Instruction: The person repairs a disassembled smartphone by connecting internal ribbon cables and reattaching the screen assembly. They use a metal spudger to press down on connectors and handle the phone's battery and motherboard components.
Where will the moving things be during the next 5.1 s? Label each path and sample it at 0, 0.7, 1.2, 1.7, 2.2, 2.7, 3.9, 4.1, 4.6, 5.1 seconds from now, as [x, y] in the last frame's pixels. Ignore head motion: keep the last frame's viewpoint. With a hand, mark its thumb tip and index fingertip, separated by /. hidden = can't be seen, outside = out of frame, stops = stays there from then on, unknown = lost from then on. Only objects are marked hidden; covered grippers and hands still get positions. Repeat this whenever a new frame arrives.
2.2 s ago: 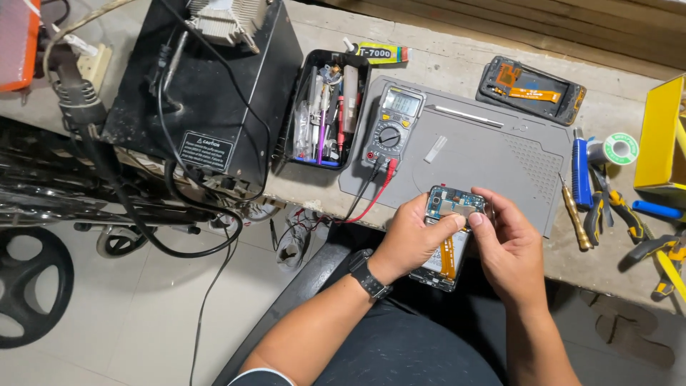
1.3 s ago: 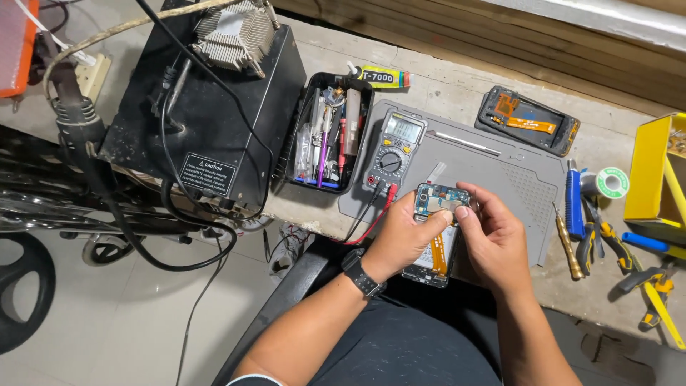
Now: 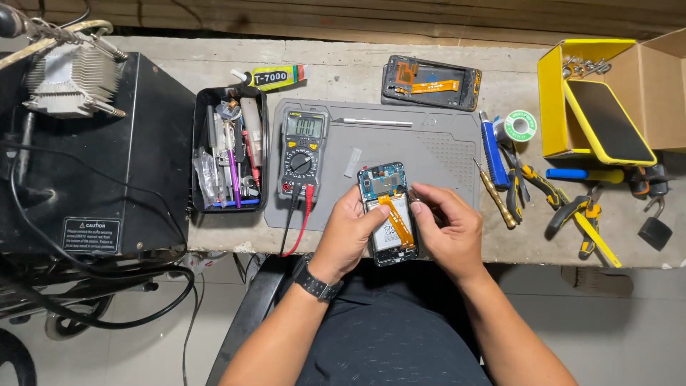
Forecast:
thin metal tweezers / spudger: hidden [434, 189] [434, 202] [437, 208] [416, 228] [406, 228] stops
left hand: [392, 207]/[390, 186] [392, 203]/[388, 181] [391, 199]/[387, 179] [381, 209]/[380, 176] [382, 212]/[382, 180] [380, 214]/[382, 183] stops
right hand: [414, 203]/[415, 187] [433, 197]/[430, 184] [429, 210]/[425, 188] [414, 204]/[423, 194] [386, 212]/[396, 212] [378, 209]/[384, 212] [376, 206]/[380, 209] stops

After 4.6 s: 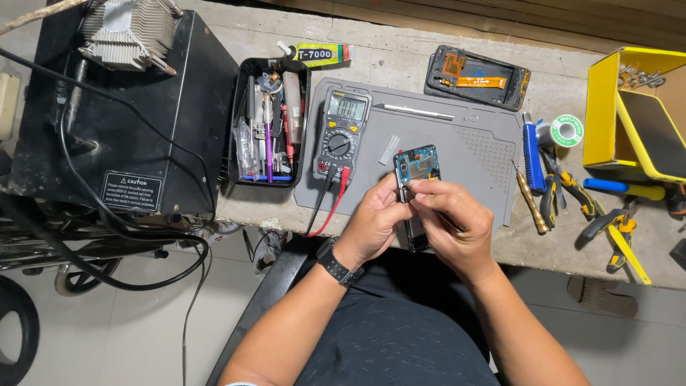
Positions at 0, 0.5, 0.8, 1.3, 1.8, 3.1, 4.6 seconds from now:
thin metal tweezers / spudger: [448, 221] [447, 220] [446, 223] [452, 231] [451, 235] hidden hidden
left hand: [421, 208]/[425, 175] [420, 209]/[425, 177] [419, 211]/[426, 177] [416, 212]/[432, 169] [415, 211]/[429, 168] [422, 223]/[424, 155] [424, 222]/[422, 158]
right hand: [415, 199]/[415, 202] [415, 200]/[415, 202] [416, 201]/[413, 204] [420, 207]/[420, 210] [419, 206]/[417, 211] [414, 218]/[404, 214] [414, 212]/[406, 211]

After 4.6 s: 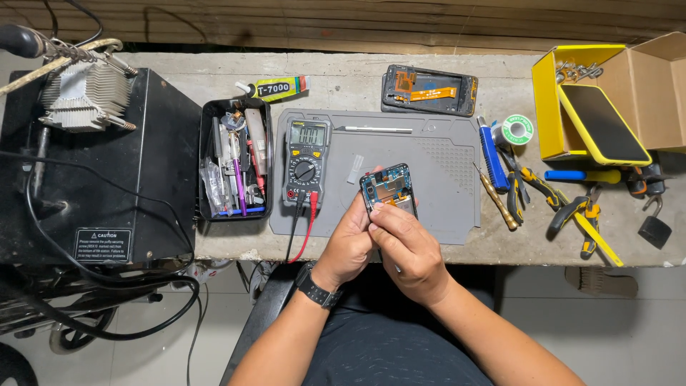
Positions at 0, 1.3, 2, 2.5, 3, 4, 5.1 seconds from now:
opened smartphone with battery and orange ribbon cable: [393, 207] [391, 205] [391, 206] [391, 210] [386, 203] [389, 200] [426, 191]
thin metal tweezers / spudger: hidden hidden hidden [416, 244] [481, 214] hidden hidden
left hand: [394, 235]/[384, 173] [384, 239]/[384, 172] [384, 239]/[384, 172] [384, 246]/[386, 174] [383, 222]/[374, 166] [387, 218]/[380, 165] [381, 218]/[371, 166]
right hand: [378, 228]/[369, 228] [380, 221]/[371, 225] [378, 220]/[371, 224] [383, 223]/[388, 221] [470, 208]/[460, 203] [380, 255]/[397, 217] [474, 203]/[436, 200]

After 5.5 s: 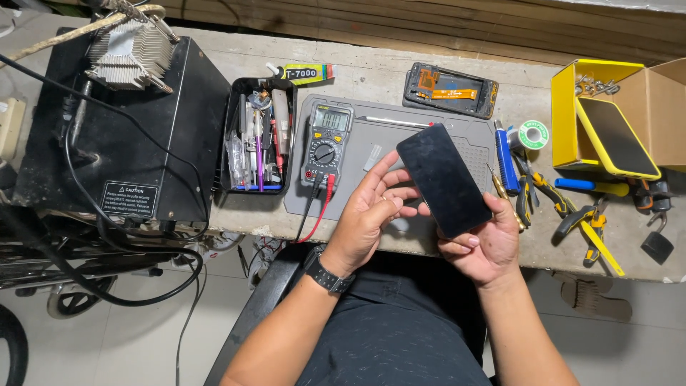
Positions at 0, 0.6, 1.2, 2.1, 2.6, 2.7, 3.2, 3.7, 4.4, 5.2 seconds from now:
opened smartphone with battery and orange ribbon cable: [444, 180] [440, 180] [441, 181] [403, 188] [408, 185] [409, 185] [406, 186] [406, 190] [402, 193] [387, 203]
black phone midframe: [451, 89] [451, 89] [451, 89] [451, 89] [451, 89] [451, 89] [451, 89] [451, 89] [455, 84] [447, 181]
left hand: [400, 202]/[394, 153] [399, 199]/[394, 154] [405, 197]/[395, 148] [396, 188]/[401, 174] [373, 167]/[409, 163] [370, 165]/[410, 163] [359, 165]/[409, 166] [360, 168]/[411, 168] [357, 169]/[408, 167] [345, 178]/[391, 169]
right hand: [489, 194]/[454, 190] [486, 204]/[457, 201] [484, 201]/[448, 195] [451, 195]/[458, 172] [460, 181]/[456, 171] [459, 182]/[456, 171] [470, 183]/[462, 174] [473, 128]/[470, 121] [461, 106]/[464, 102] [467, 178]/[456, 176]

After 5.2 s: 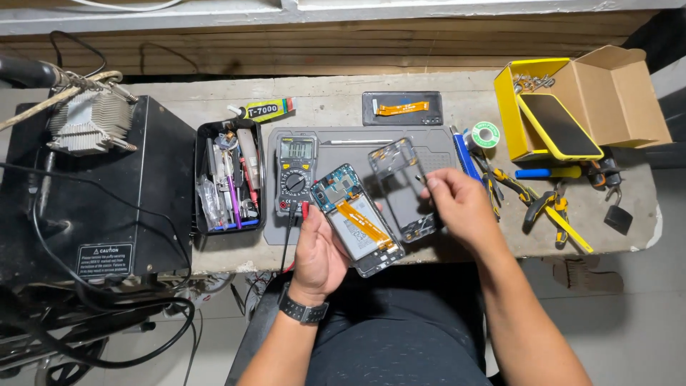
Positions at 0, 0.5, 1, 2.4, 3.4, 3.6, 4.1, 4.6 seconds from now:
opened smartphone with battery and orange ribbon cable: [357, 219] [350, 225] [361, 216] [380, 200] stops
thin metal tweezers / spudger: [422, 182] [428, 182] [454, 174] stops
left hand: [312, 203]/[356, 186] [312, 208]/[345, 189] [331, 195]/[360, 193] [351, 191]/[370, 195] [348, 204]/[362, 209] [348, 200]/[363, 204] stops
right hand: [430, 183]/[421, 182] [433, 186]/[433, 176] [443, 177]/[437, 173] [420, 199]/[415, 197] [419, 202]/[414, 200] stops

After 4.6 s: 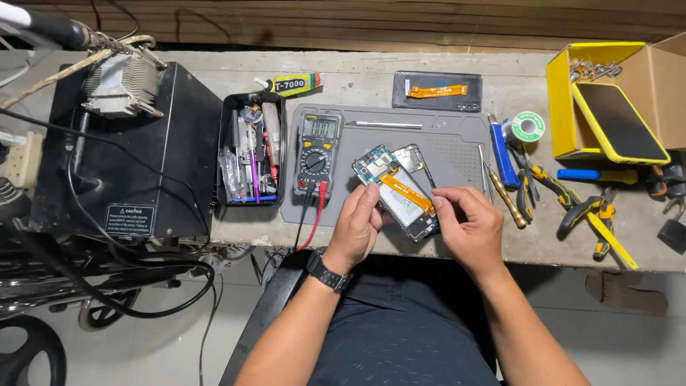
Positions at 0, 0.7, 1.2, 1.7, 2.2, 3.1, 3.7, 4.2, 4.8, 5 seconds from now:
opened smartphone with battery and orange ribbon cable: [398, 193] [415, 185] [436, 182] [433, 175] [410, 194] [412, 185] [414, 184] [432, 168] [439, 164] [464, 149]
black phone midframe: [417, 172] [417, 172] [417, 172] [417, 172] [417, 172] [413, 186] [414, 184] [431, 170] [438, 164] [462, 150]
left hand: [372, 186]/[389, 192] [412, 195]/[419, 165] [381, 214]/[377, 192] [409, 221]/[404, 191] [408, 200]/[423, 210] [371, 204]/[370, 189] [374, 207]/[372, 193] stops
right hand: [437, 197]/[434, 194] [428, 212]/[422, 186] [468, 188]/[464, 159] [455, 197]/[451, 173] [409, 233]/[410, 207] [399, 216]/[416, 186] [406, 214]/[424, 175] [437, 195]/[435, 146] [441, 198]/[448, 140] [465, 185]/[481, 120]

